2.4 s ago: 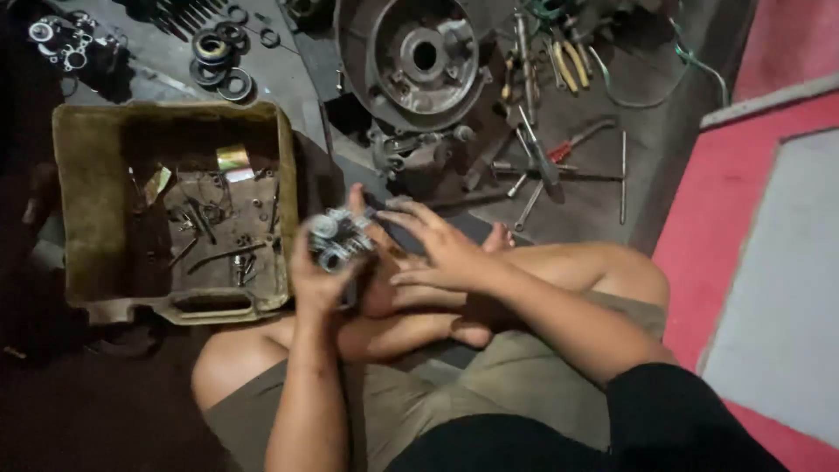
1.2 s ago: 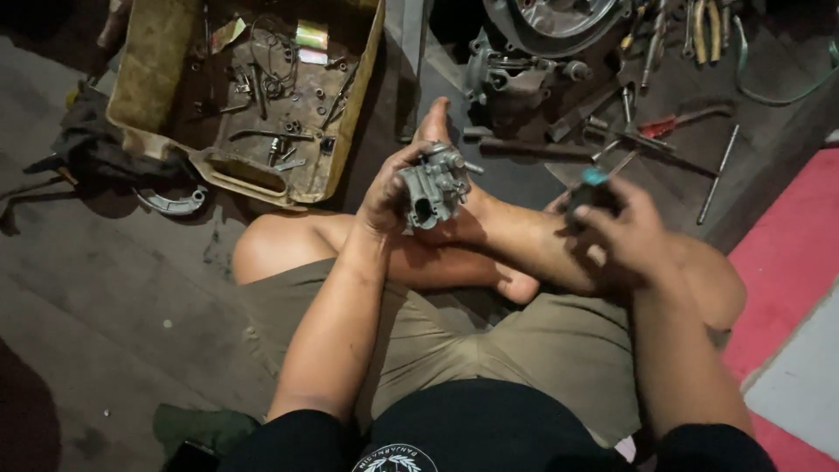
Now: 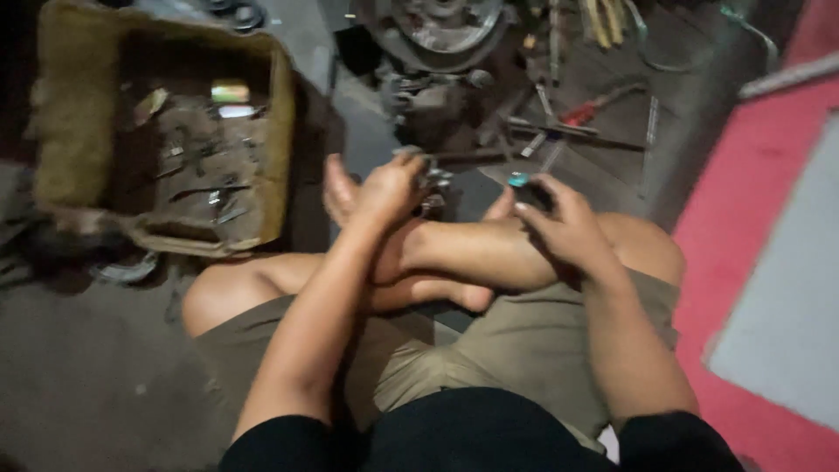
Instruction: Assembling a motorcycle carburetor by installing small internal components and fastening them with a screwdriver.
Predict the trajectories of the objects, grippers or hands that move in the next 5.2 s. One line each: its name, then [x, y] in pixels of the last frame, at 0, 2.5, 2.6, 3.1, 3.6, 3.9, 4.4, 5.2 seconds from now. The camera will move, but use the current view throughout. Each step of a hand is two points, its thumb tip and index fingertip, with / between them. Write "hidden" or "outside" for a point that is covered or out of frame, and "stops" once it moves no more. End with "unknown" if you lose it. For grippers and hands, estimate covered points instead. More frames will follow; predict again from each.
silver metal carburetor: [427, 184] [414, 196] stops
silver metal carburetor: hidden outside outside [340, 260] [356, 287] [349, 296] [365, 236] [328, 256]
screwdriver with tan handle: hidden outside outside [373, 293] [572, 278] [582, 269] [555, 273] [537, 349]
small black device with teal tip: [531, 195] [596, 162] [596, 161] [440, 377] hidden hidden hidden hidden
left hand: [423, 200]/[421, 170] [85, 8]/outside outside [340, 300]/[308, 240] [376, 311]/[340, 241] [350, 341]/[328, 210] [344, 227]/[375, 206] [365, 281]/[375, 206]
right hand: [519, 211]/[523, 189] [582, 170]/[608, 160] [577, 170]/[607, 162] [415, 344]/[413, 268] [596, 306]/[583, 258] [643, 293]/[614, 256] [603, 302]/[555, 259] [569, 398]/[575, 348]

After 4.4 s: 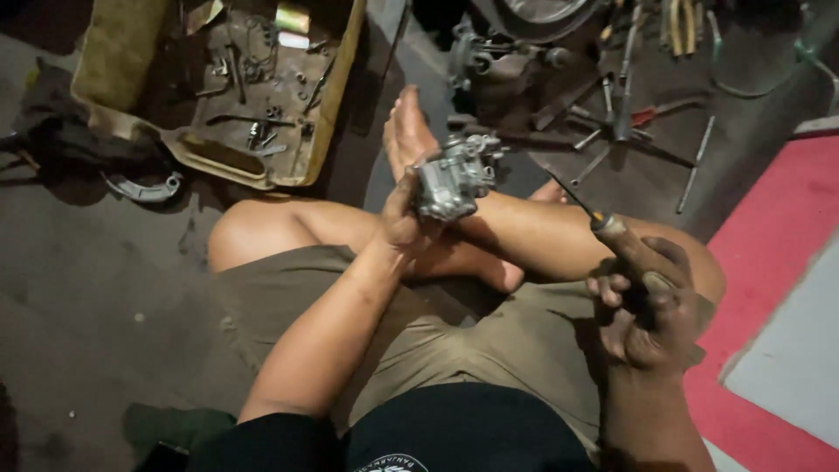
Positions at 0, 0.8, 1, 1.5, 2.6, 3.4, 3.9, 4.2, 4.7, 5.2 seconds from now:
silver metal carburetor: [450, 182] [456, 198] [456, 195] [456, 193] [459, 192] [460, 185] [460, 191] [464, 192] [469, 194] [470, 198]
screwdriver with tan handle: [627, 246] [589, 312] [593, 315] [588, 310] [582, 305] [575, 262] [575, 286] [562, 293] stops
left hand: [410, 172]/[442, 157] [442, 225]/[457, 156] [437, 219]/[459, 155] [431, 209]/[455, 153] [441, 204]/[458, 155] [443, 193]/[456, 151] [473, 280]/[467, 179] [474, 283]/[470, 179] [481, 288]/[475, 186] [485, 288]/[475, 195]
right hand: [677, 276]/[622, 236] [619, 356]/[625, 316] [621, 352]/[627, 314] [618, 342]/[626, 305] [600, 336]/[628, 300] [595, 295]/[665, 275] [650, 310]/[633, 258] [591, 357]/[641, 331] [609, 343]/[633, 299] [614, 355]/[654, 334]

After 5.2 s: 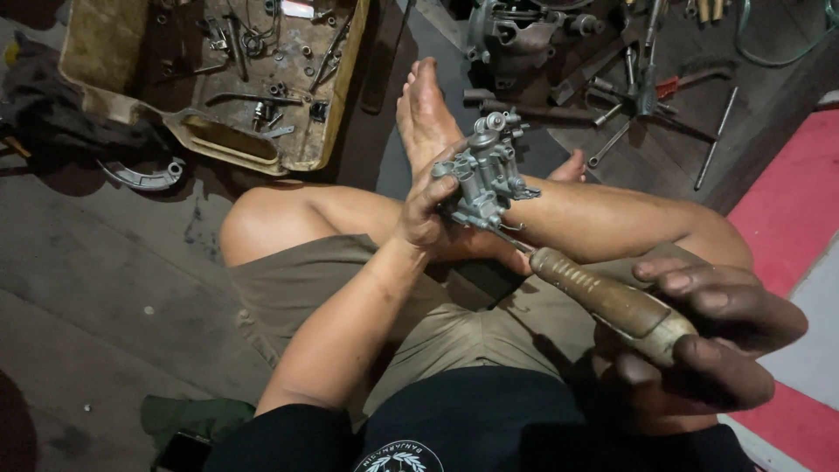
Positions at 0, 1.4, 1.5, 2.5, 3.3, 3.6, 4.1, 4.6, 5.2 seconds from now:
screwdriver with tan handle: [590, 291] [584, 283] [585, 286] [584, 284] [598, 291] [608, 283] [607, 281] [614, 280] [597, 299]
left hand: [495, 276]/[487, 176] [462, 240]/[489, 153] [453, 225]/[486, 143] [439, 179]/[466, 139] [464, 258]/[485, 157] [485, 272]/[485, 159] [458, 223]/[482, 132] [454, 196]/[485, 132] [451, 215]/[485, 145]
right hand: [643, 357]/[696, 339] [629, 345]/[691, 321] [621, 340]/[686, 312] [646, 355]/[698, 333] [657, 366]/[710, 333] [665, 349]/[729, 321] [652, 347]/[714, 300] [659, 339]/[740, 313] [658, 385]/[716, 349]

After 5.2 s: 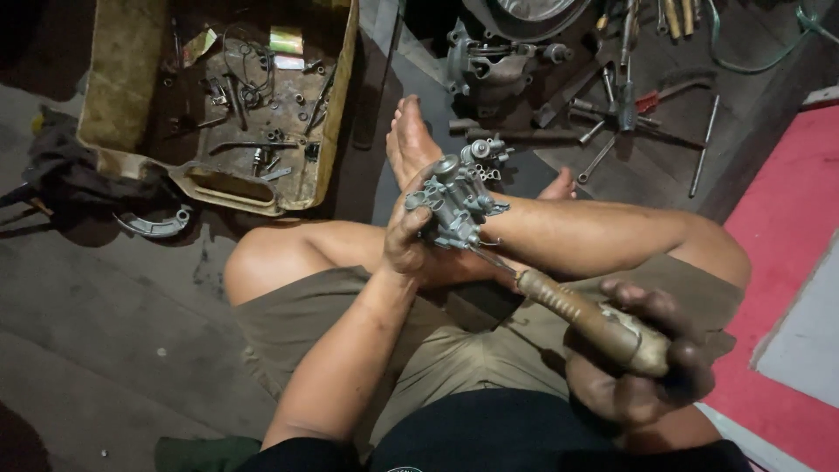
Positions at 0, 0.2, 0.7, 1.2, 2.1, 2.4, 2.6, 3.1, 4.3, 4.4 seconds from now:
screwdriver with tan handle: [573, 309] [576, 297] [579, 300] [586, 272] [605, 250] [601, 244] [599, 252] [600, 249] [603, 265] [602, 272]
left hand: [429, 239]/[459, 172] [418, 214]/[441, 163] [426, 226]/[451, 156] [432, 253]/[447, 166] [439, 221]/[439, 160] [434, 218]/[433, 159] stops
right hand: [641, 391]/[686, 350] [639, 373]/[680, 319] [629, 357]/[705, 303] [641, 311]/[702, 267] [676, 283]/[722, 223] [665, 279]/[730, 224] [662, 289]/[719, 239] [653, 285]/[726, 225] [675, 308]/[732, 255] [660, 317]/[716, 273]

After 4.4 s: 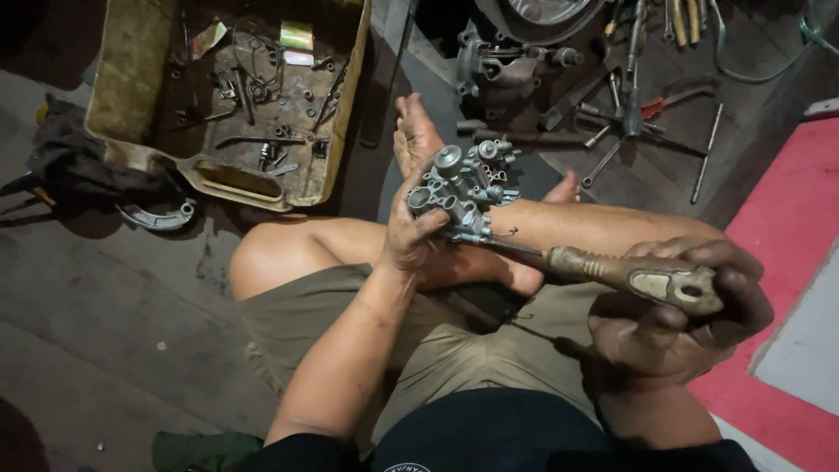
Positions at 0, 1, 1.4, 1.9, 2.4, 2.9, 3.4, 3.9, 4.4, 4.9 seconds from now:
screwdriver with tan handle: [611, 271] [612, 266] [609, 253] [605, 237] [607, 248] [596, 247] [639, 249] [613, 255] [615, 265] [614, 271]
left hand: [440, 220]/[442, 159] [439, 220]/[440, 158] [437, 214]/[438, 155] [431, 206]/[438, 152] [430, 205]/[436, 136] [425, 208]/[433, 140] [435, 212]/[418, 123] [462, 247]/[476, 139] [432, 259]/[464, 164] [443, 217]/[467, 163]
right hand: [669, 316]/[726, 274] [674, 316]/[743, 252] [652, 294]/[718, 231] [655, 274]/[733, 221] [663, 302]/[721, 228] [640, 281]/[715, 229] [694, 278]/[779, 249] [658, 291]/[713, 269] [666, 307]/[711, 292] [663, 320]/[711, 301]

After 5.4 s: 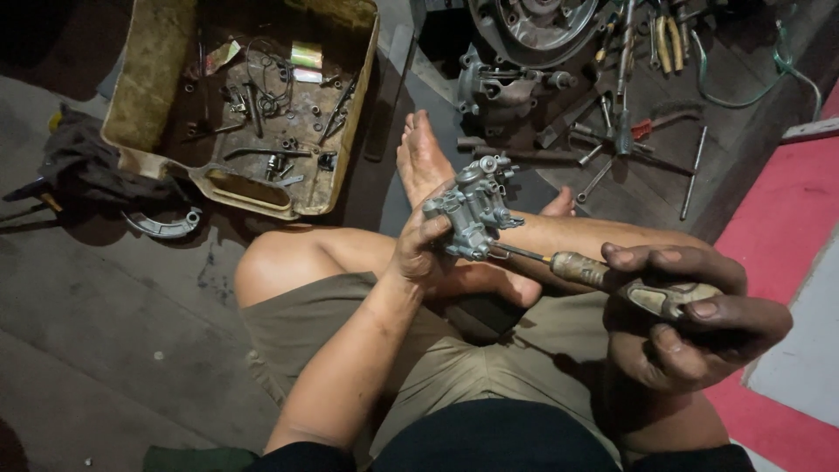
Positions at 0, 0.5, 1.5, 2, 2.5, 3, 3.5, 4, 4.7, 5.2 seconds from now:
silver metal carburetor: [468, 214] [470, 216] [471, 220] [471, 219] [470, 219] [468, 216] [463, 209] [458, 206] [462, 209] [484, 227]
screwdriver with tan handle: [612, 279] [610, 281] [612, 281] [612, 281] [609, 279] [601, 286] [606, 257] [619, 222] [586, 207] [578, 219]
left hand: [445, 224]/[467, 179] [447, 226]/[469, 183] [448, 226]/[471, 184] [447, 225]/[473, 182] [457, 272]/[481, 203] [448, 233]/[482, 183] [453, 239]/[472, 169] [445, 229]/[462, 168] [434, 201]/[449, 179] [480, 224]/[469, 193]
right hand: [660, 325]/[708, 310] [657, 325]/[699, 314] [660, 332]/[702, 319] [663, 332]/[700, 318] [653, 328]/[687, 308] [666, 345]/[717, 306] [682, 299]/[733, 251] [688, 254]/[725, 197] [643, 220]/[675, 173] [622, 226]/[640, 178]

